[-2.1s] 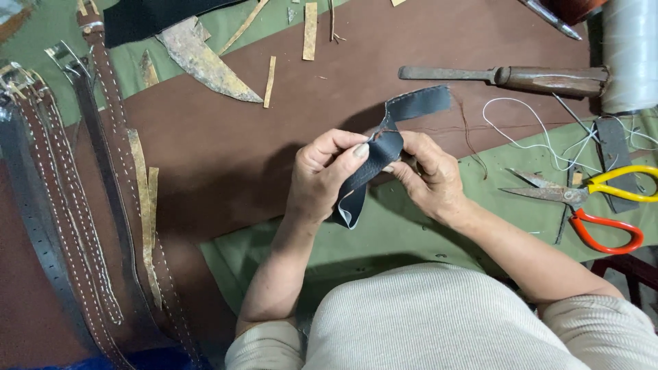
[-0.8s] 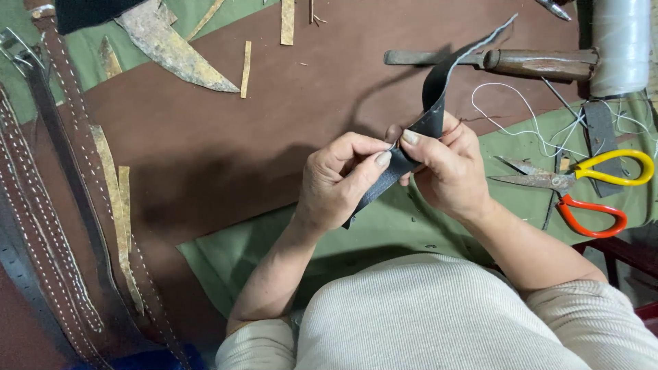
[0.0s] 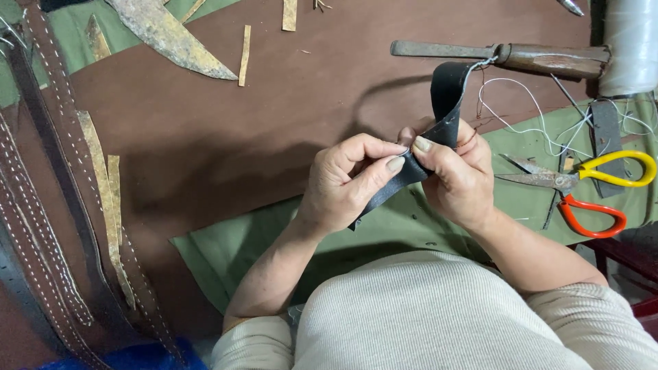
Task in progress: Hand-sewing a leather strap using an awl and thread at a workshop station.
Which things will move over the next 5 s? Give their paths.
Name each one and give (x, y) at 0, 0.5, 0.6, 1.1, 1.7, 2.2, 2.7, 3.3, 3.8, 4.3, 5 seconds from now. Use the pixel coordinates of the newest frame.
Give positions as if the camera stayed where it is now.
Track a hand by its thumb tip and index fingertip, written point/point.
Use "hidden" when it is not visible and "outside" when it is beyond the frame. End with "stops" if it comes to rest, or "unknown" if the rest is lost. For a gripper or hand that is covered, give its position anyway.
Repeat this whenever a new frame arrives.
black leather strap: (415, 164) (414, 163) (414, 164) (417, 165) (418, 165) (417, 169) (417, 169) (420, 168) (422, 153) (412, 141) (408, 142)
reddish-brown thread: (475, 132) (474, 128) (475, 126) (478, 131) (475, 127) (475, 128) (478, 135) (479, 144) (481, 124) (453, 121) (429, 135)
left hand: (399, 159)/(404, 147) (397, 154)/(402, 144) (399, 156)/(402, 145) (402, 158)/(402, 148) (403, 156)/(408, 148) (405, 154)/(408, 146) (405, 158)/(408, 149) (408, 156)/(414, 147) (408, 145)/(411, 136) (391, 137)/(395, 130) (394, 135)/(399, 126)
right hand: (417, 144)/(415, 141) (419, 142)/(414, 139) (419, 143)/(417, 141) (423, 149)/(421, 154) (421, 137)/(412, 146) (422, 138)/(415, 144) (420, 139)/(417, 148) (428, 139)/(423, 150) (432, 120)/(421, 134) (491, 134)/(508, 134) (447, 117)/(443, 116)

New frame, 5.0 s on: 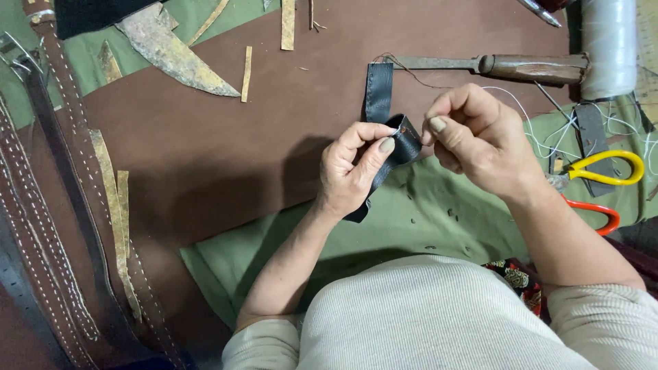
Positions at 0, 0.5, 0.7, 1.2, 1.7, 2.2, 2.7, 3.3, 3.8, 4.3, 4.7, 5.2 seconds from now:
black leather strap: (401, 146) (392, 124) (386, 98) (405, 96) (404, 96) (404, 102) (400, 110) (395, 109) (358, 94) (358, 95) (362, 107) (358, 109)
wooden-handled awl: hidden hidden hidden hidden hidden hidden hidden hidden (363, 121) (382, 140) (386, 136) (383, 146)
reddish-brown thread: (421, 139) (402, 107) (395, 78) (408, 71) (414, 81) (419, 87) (399, 90) (413, 81) (424, 73) stops
left hand: (388, 140)/(392, 132) (381, 114)/(387, 107) (372, 89)/(376, 87) (395, 92)/(396, 90) (396, 90)/(397, 88) (394, 95)/(398, 94) (385, 106)/(390, 101) (374, 112)/(380, 113) (339, 85)/(344, 85) (333, 89)/(339, 93) (335, 96)/(340, 98) (332, 100)/(338, 101)
right hand: (436, 121)/(432, 121) (408, 98)/(406, 107) (399, 78)/(409, 90) (405, 57)/(434, 81) (418, 93)/(425, 97) (430, 84)/(433, 85) (405, 75)/(405, 73) (340, 58)/(349, 55) (360, 137)/(362, 102) (385, 131)/(370, 149) (377, 150)/(379, 128) (387, 154)/(376, 158)

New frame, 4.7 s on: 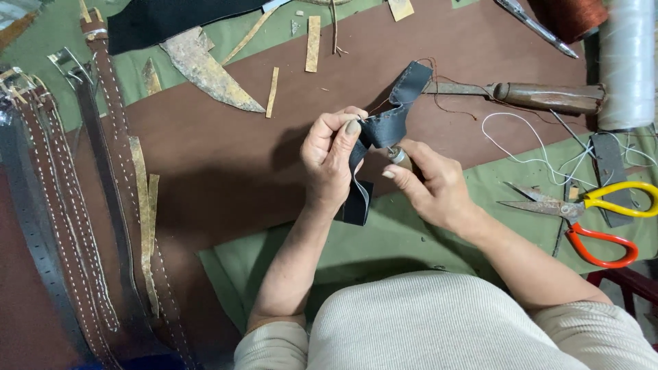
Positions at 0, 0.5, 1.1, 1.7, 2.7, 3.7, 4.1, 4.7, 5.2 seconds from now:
black leather strap: (376, 129) (373, 131) (373, 132) (373, 133) (309, 105) (364, 169) (368, 175) (375, 178) (365, 171)
wooden-handled awl: (398, 157) (395, 166) (398, 155) (395, 164) (400, 186) (378, 168) stops
reddish-brown thread: (439, 103) (438, 103) (437, 105) (438, 106) (435, 108) (368, 170) (376, 184) (393, 176) (377, 178)
left hand: (352, 119)/(357, 120) (349, 122)/(354, 123) (360, 133)/(358, 129) (352, 136)/(355, 132) (293, 118)/(297, 121) (344, 169)/(343, 165) (347, 176)/(351, 182) (350, 169)/(362, 185) (350, 170)/(356, 179)
right hand: (389, 169)/(392, 150) (399, 174)/(388, 177) (393, 163)/(406, 140) (387, 172)/(403, 151) (409, 189)/(398, 193) (379, 195)/(398, 181) (405, 190)/(405, 178) (424, 140)/(428, 156) (386, 181)/(389, 183)

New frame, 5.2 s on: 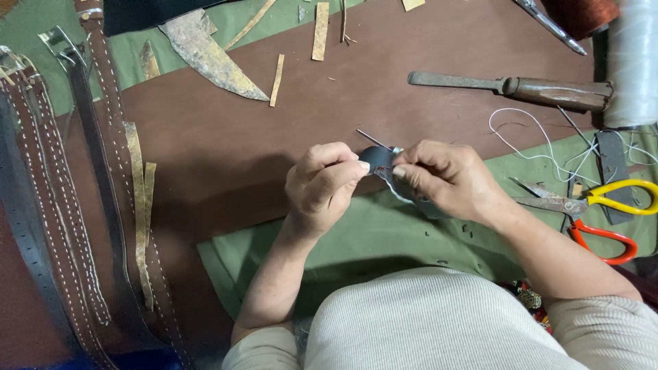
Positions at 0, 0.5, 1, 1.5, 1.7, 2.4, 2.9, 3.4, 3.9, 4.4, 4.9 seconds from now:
black leather strap: (378, 160) (380, 158) (384, 149) (389, 150) (384, 150) (387, 151) (388, 153) (386, 155) (390, 156) (395, 159) (392, 169)
reddish-brown thread: (387, 170) (381, 167) (392, 162) (397, 164) (388, 162) (391, 160) (392, 163) (401, 154) (410, 149) (420, 148) (410, 161)
left hand: (362, 159)/(369, 168) (360, 155)/(368, 163) (362, 150)/(370, 156) (365, 151)/(372, 158) (366, 153)/(376, 159) (375, 155)/(384, 160) (377, 154)/(384, 160) (372, 156)/(379, 162) (374, 157)/(381, 163) (379, 159)/(385, 167) (376, 162)/(385, 169)
right hand: (396, 173)/(398, 174) (397, 166)/(401, 128) (408, 158)/(409, 161) (415, 162)/(413, 158) (397, 154)/(401, 157) (399, 156)/(400, 160) (396, 161)/(403, 158) (410, 152)/(408, 143) (446, 125)/(432, 118) (443, 127)/(440, 137) (434, 145)/(436, 150)

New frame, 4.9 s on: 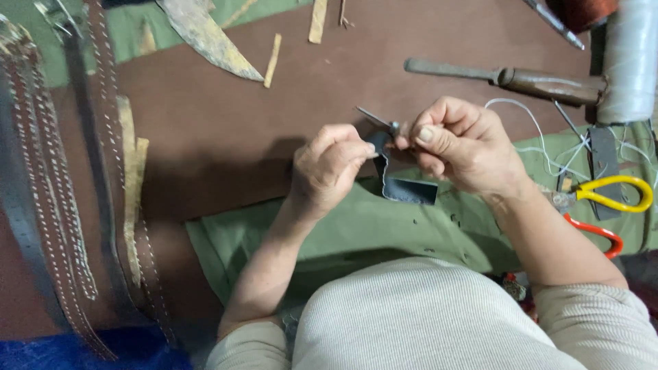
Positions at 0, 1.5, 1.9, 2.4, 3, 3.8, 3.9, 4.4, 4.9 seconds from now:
black leather strap: (379, 149) (335, 140) (347, 148) (369, 157) (364, 154) (368, 153) (367, 153) (369, 148) (374, 124)
wooden-handled awl: (396, 129) (396, 129) (396, 129) (396, 129) (416, 119) (395, 182) (394, 182) (394, 178) (384, 164)
reddish-brown thread: (397, 142) hidden (421, 98) (420, 99) (462, 96) (442, 130) (441, 130) (445, 126) (456, 119)
left hand: (363, 142)/(371, 149) (312, 130)/(312, 132) (337, 145)/(332, 137) (344, 161)/(348, 157) (343, 150)/(347, 150) (346, 153)/(348, 144) (346, 153)/(348, 144) (342, 150)/(345, 141) (335, 127)/(342, 116)

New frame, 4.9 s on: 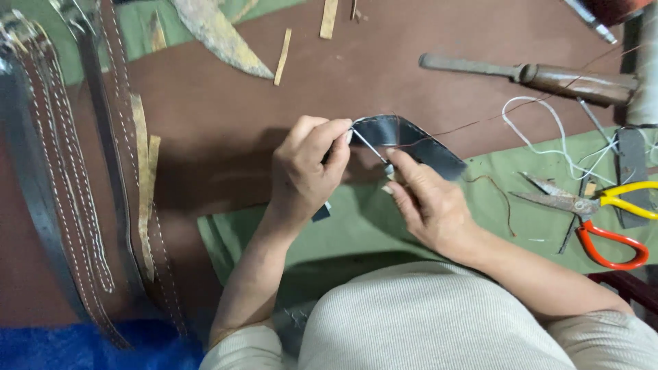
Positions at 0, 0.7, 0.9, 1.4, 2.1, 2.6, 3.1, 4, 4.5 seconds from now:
black leather strap: (382, 129) (358, 73) (364, 78) (387, 86) (383, 111) (382, 118) (390, 118) (377, 124) (378, 127)
wooden-handled awl: (392, 172) (373, 119) (376, 122) (393, 123) hidden hidden hidden (382, 167) (382, 175)
reddish-brown thread: (468, 125) (471, 78) (468, 82) (496, 56) (496, 48) (485, 51) (492, 52) (460, 90) (461, 93)
left hand: (342, 133)/(349, 122) (354, 99)/(355, 92) (365, 108)/(366, 100) (379, 113)/(390, 108) (376, 133)/(387, 131) (376, 138)/(384, 138) (384, 136)/(392, 134) (354, 130)/(345, 128) (350, 134)/(343, 134)
right hand: (390, 185)/(389, 151) (360, 129)/(369, 104) (386, 106)/(379, 109) (387, 81)/(385, 101) (396, 110)/(388, 116) (405, 121)/(397, 127) (415, 118)/(408, 125) (393, 156)/(391, 193) (394, 149)/(389, 199)

